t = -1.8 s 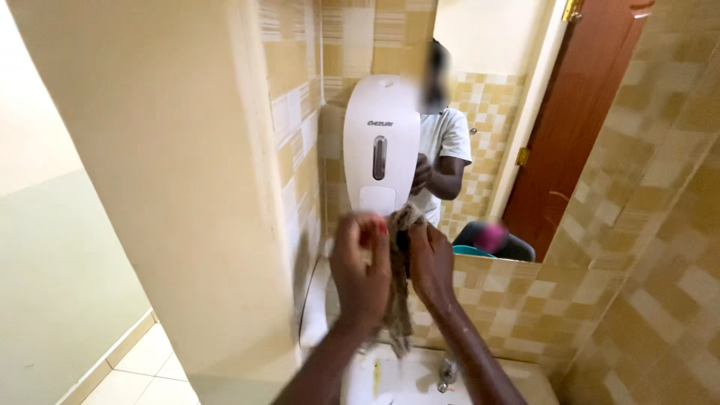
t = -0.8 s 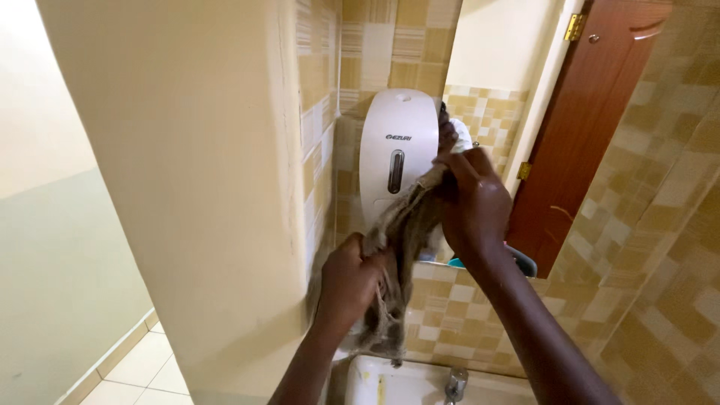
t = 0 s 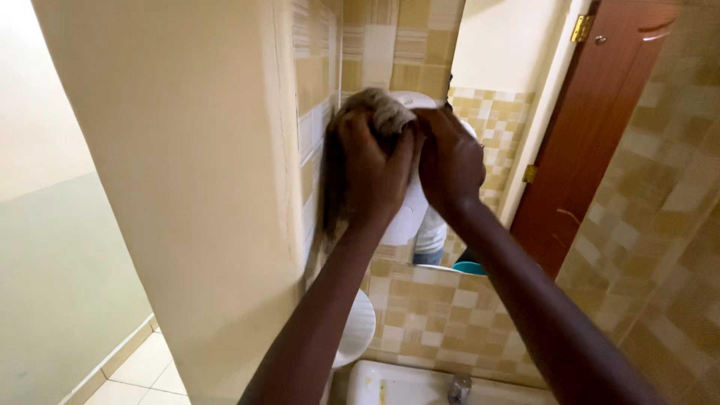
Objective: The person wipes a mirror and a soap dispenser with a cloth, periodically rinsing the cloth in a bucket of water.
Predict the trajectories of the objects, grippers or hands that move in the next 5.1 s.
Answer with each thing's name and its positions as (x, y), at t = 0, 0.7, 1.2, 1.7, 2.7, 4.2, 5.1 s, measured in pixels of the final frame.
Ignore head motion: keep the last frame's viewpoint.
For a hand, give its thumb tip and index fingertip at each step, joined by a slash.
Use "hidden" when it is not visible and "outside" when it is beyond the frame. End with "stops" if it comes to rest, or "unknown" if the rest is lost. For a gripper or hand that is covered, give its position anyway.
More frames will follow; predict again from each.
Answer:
grey-brown cleaning cloth: (362, 129) (358, 156) (363, 121) (352, 164) (355, 153) (389, 149) (366, 165)
left hand: (406, 131)/(371, 107) (378, 152)/(353, 128) (375, 117)/(350, 100) (361, 162)/(371, 169) (363, 149)/(367, 151) (433, 168)/(442, 124) (401, 169)/(400, 137)
right hand: (434, 133)/(417, 111) (436, 152)/(417, 120) (435, 148)/(414, 122) (414, 137)/(409, 132) (417, 142)/(409, 135) (462, 199)/(461, 169) (407, 156)/(404, 126)

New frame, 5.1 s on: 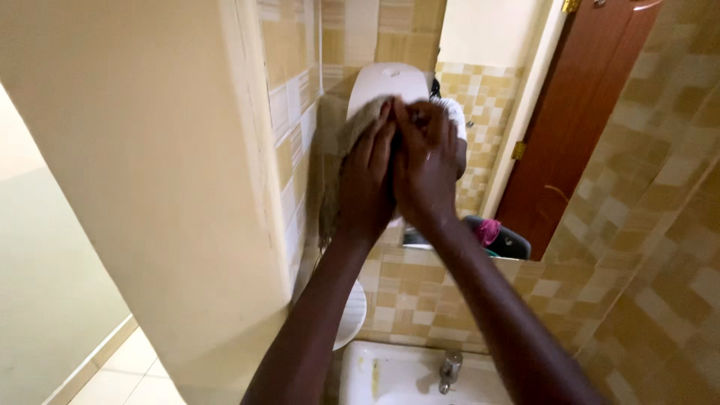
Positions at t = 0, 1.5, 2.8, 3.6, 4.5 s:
grey-brown cleaning cloth: (358, 146) (379, 179) (378, 241) (411, 143) (433, 178)
left hand: (395, 151)/(394, 115) (376, 185)/(387, 158) (379, 239)/(388, 211) (374, 217)/(360, 217) (381, 204)/(367, 196)
right hand: (402, 136)/(399, 103) (423, 140)/(419, 131) (433, 211)/(435, 189) (404, 171)/(407, 135) (427, 177)/(428, 164)

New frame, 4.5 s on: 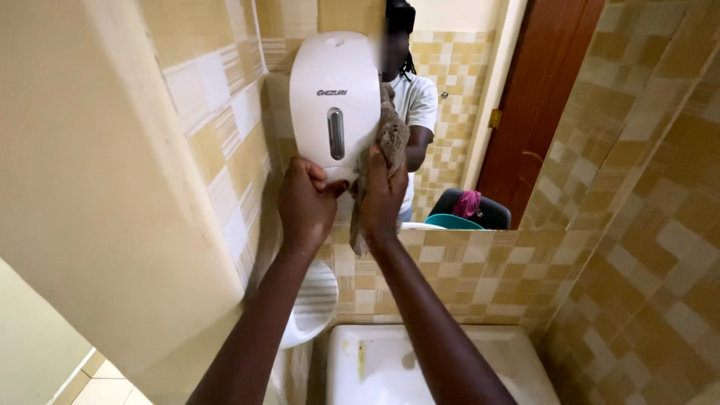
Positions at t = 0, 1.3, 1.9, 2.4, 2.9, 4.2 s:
grey-brown cleaning cloth: (385, 152) (387, 199) (365, 207) (364, 199) (373, 238) (358, 267)
left hand: (336, 184)/(318, 177) (341, 181)/(316, 179) (345, 187)/(316, 178) (344, 188)/(316, 179) (346, 188)/(314, 177) (337, 211)/(322, 196)
right hand: (377, 151)/(379, 137) (366, 201)/(380, 176) (358, 218)/(368, 182) (361, 209)/(366, 174) (374, 214)/(375, 200) (363, 220)/(364, 208)

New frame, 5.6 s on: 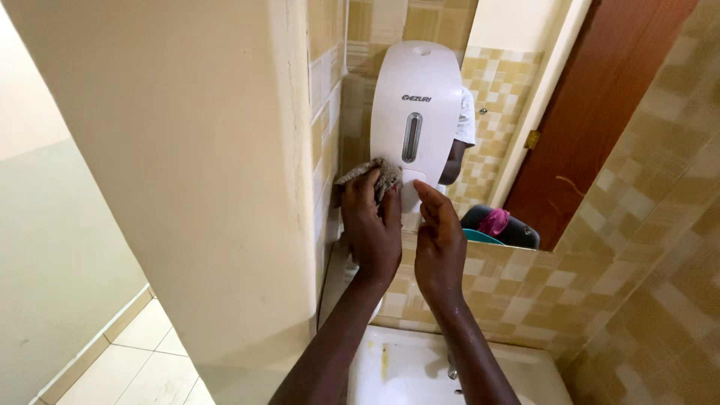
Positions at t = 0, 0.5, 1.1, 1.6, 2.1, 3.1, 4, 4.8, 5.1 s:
grey-brown cleaning cloth: (371, 180) (363, 186) (377, 205) (393, 237) (363, 172) (378, 222) (398, 231) (403, 304) (440, 305)
left hand: (391, 191)/(376, 173) (383, 196)/(368, 176) (361, 173)/(370, 173) (369, 197)/(384, 196) (386, 175)/(368, 156) (382, 203)/(360, 192) (366, 186)/(382, 178) (396, 260)/(386, 249) (440, 316)/(404, 273)
right hand: (427, 229)/(420, 185) (425, 227)/(416, 186) (423, 228)/(411, 189) (425, 232)/(410, 192) (424, 229)/(413, 190) (431, 236)/(429, 193) (428, 243)/(436, 198) (418, 332)/(420, 306) (492, 312)/(494, 283)

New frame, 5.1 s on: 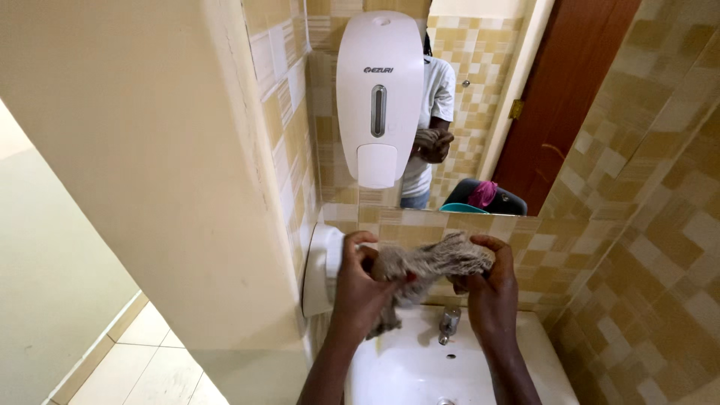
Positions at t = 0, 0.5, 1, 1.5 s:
grey-brown cleaning cloth: (419, 268) (394, 321) (394, 310) (388, 163)
left hand: (417, 277)/(383, 240) (414, 286)/(392, 260) (382, 262)/(367, 249) (348, 188)/(358, 177)
right hand: (469, 271)/(470, 243) (445, 310)/(448, 253) (407, 280)/(409, 249) (389, 170)/(387, 144)

